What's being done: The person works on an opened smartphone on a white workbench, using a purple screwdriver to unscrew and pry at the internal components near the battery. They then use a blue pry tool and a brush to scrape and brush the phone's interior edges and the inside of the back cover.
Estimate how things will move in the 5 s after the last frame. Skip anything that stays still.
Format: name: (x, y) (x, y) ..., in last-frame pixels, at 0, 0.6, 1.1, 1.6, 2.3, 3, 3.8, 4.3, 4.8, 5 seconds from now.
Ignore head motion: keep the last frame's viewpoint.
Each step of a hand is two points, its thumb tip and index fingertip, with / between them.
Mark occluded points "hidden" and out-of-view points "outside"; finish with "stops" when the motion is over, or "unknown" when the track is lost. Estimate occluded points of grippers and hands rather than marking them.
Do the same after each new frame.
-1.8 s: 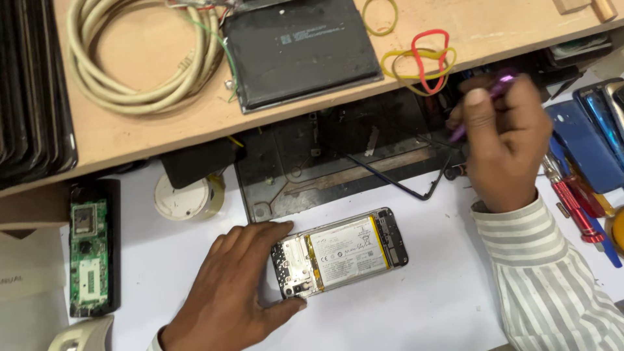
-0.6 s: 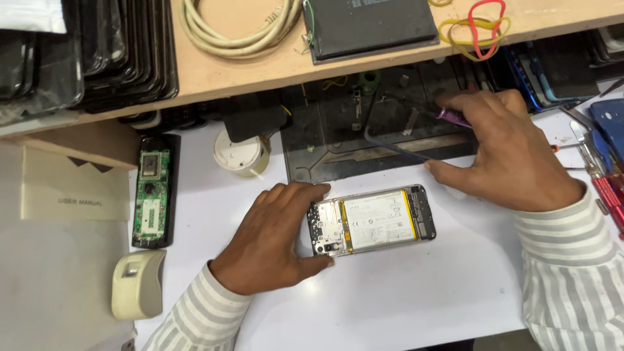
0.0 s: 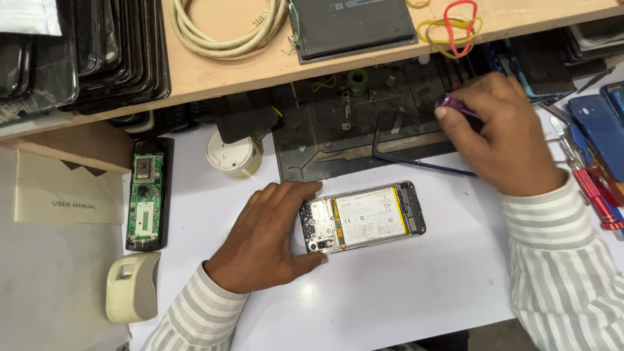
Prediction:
purple screwdriver: (458, 106) (334, 86) (341, 79) (345, 91) (292, 103) (302, 109) (315, 118) (317, 119) (319, 118) (314, 128)
small green spool: (358, 80) (319, 81) (318, 111) hidden hidden hidden hidden hidden hidden hidden
left hand: (321, 264)/(317, 187) (267, 261)/(264, 184) (250, 263)/(247, 188) (252, 272)/(247, 195) (250, 275)/(247, 197) (237, 283)/(232, 204) (235, 289)/(232, 216) (245, 287)/(242, 216) (247, 286)/(244, 215) (244, 278)/(234, 215)
right hand: (439, 118)/(449, 109) (318, 96)/(329, 67) (326, 87)/(334, 69) (325, 102)/(333, 76) (295, 148)/(283, 82) (288, 119)/(303, 71) (322, 114)/(320, 117) (326, 121)/(323, 122) (329, 119)/(325, 118) (329, 125)/(322, 126)

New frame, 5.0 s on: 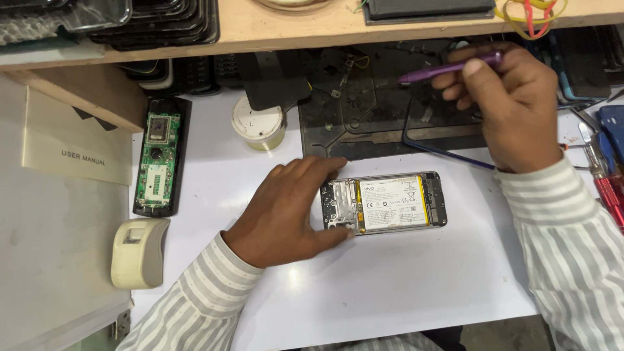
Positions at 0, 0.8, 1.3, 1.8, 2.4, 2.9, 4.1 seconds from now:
purple screwdriver: (447, 69) (376, 135) (382, 133) (384, 135) (405, 134) (401, 158) (370, 178)
left hand: (342, 235)/(341, 162) (303, 178)/(311, 169) (308, 171)/(316, 169) (315, 168)/(319, 168) (315, 175)/(318, 158) (316, 186)/(315, 153) (311, 193)/(311, 157)
right hand: (474, 63)/(456, 68) (413, 120)/(390, 125) (418, 119)/(395, 124) (411, 125)/(395, 121) (434, 120)/(418, 123) (413, 147)/(407, 146) (372, 172)/(375, 167)

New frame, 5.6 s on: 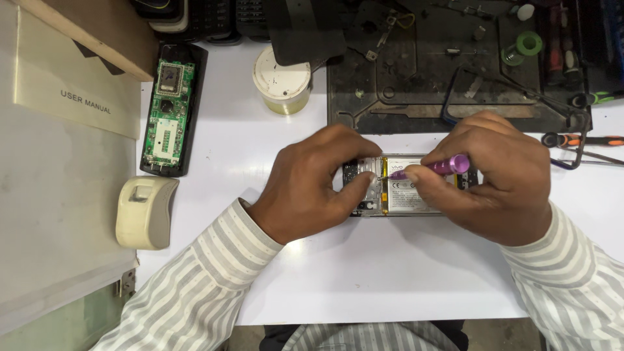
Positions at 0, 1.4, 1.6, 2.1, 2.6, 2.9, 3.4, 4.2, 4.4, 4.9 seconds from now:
purple screwdriver: (429, 170) (448, 204) (455, 215) (464, 213) (456, 204) (454, 206) (462, 197) (459, 196) (460, 198) (467, 213)
left hand: (364, 179)/(371, 152) (420, 229)/(422, 204) (425, 233)/(427, 210) (429, 236)/(433, 212) (421, 229)/(427, 205) (424, 230)/(429, 206) (428, 226)/(434, 201) (425, 225)/(429, 204) (419, 226)/(433, 202) (373, 219)/(376, 203)
right hand: (412, 169)/(436, 165) (428, 218)/(440, 202) (424, 230)/(450, 206) (426, 225)/(461, 217) (435, 225)/(439, 208) (426, 227)/(445, 205) (439, 215)/(455, 204) (435, 219)/(434, 205) (435, 219)/(437, 205) (437, 233)/(442, 219)

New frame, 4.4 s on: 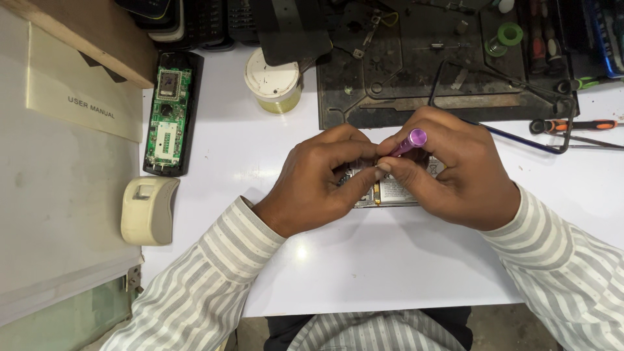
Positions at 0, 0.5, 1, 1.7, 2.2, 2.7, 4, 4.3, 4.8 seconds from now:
purple screwdriver: (405, 145) (407, 150) (486, 102) (495, 86) (503, 91) (419, 152) (514, 108) (504, 167) (506, 166)
left hand: (374, 175)/(385, 153) (336, 174)/(336, 158) (339, 171)/(341, 152) (375, 171)/(395, 155) (409, 196)/(419, 166) (385, 185)/(389, 143) (390, 211)/(383, 149) (381, 207)/(377, 144) (378, 207)/(372, 144)
right hand: (384, 166)/(387, 154) (385, 176)/(390, 164) (477, 118)/(476, 111) (505, 60)/(496, 70) (537, 78)/(519, 93) (439, 198)/(433, 138) (492, 125)/(478, 123) (485, 163)/(460, 172) (494, 155)/(459, 167)

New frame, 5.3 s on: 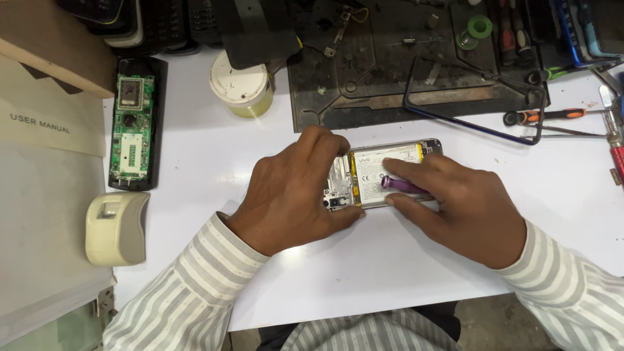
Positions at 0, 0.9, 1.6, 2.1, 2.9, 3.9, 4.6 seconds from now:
purple screwdriver: (405, 185) (496, 173) (506, 164) stops
opened smartphone: (382, 176) (389, 195) (383, 187) (374, 148) (355, 115) (345, 127) (338, 143)
left hand: (356, 216)/(341, 151) (357, 235)/(341, 166) (353, 225)/(343, 162) (342, 189)/(299, 103) (332, 142)/(341, 142) (328, 137)/(344, 125) (321, 153)/(335, 130)
right hand: (397, 206)/(392, 165) (500, 186)/(502, 171) (404, 228)/(405, 150) (379, 201)/(401, 112) (384, 132)/(384, 106) (454, 98)/(456, 70) (485, 139)/(504, 70)

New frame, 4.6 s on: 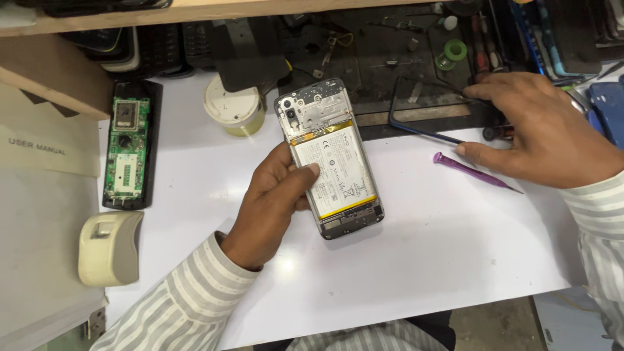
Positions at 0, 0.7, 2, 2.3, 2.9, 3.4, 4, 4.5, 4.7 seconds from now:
opened smartphone: (329, 159) (311, 151) (310, 167) (313, 173) (301, 179) (291, 170) (335, 183) (348, 176) (353, 178)
blue phone frame: (453, 114) (432, 98) (389, 131) (385, 133) (319, 151) (303, 161) (344, 180) (353, 180) (356, 182)
left hand: (313, 168)/(326, 147) (291, 162)/(313, 152) (289, 182)/(316, 167) (290, 182)/(318, 172) (274, 175)/(308, 177) (273, 175)/(300, 174) (308, 181)/(332, 177) (324, 171)/(344, 161) (328, 172)/(348, 163)
right hand: (463, 152)/(476, 91) (411, 156)/(450, 81) (393, 131)/(372, 136) (388, 139)/(376, 136) (312, 197)/(350, 126) (276, 209)/(311, 134) (363, 118)/(345, 129) (380, 104)/(365, 128) (383, 105)/(369, 128)

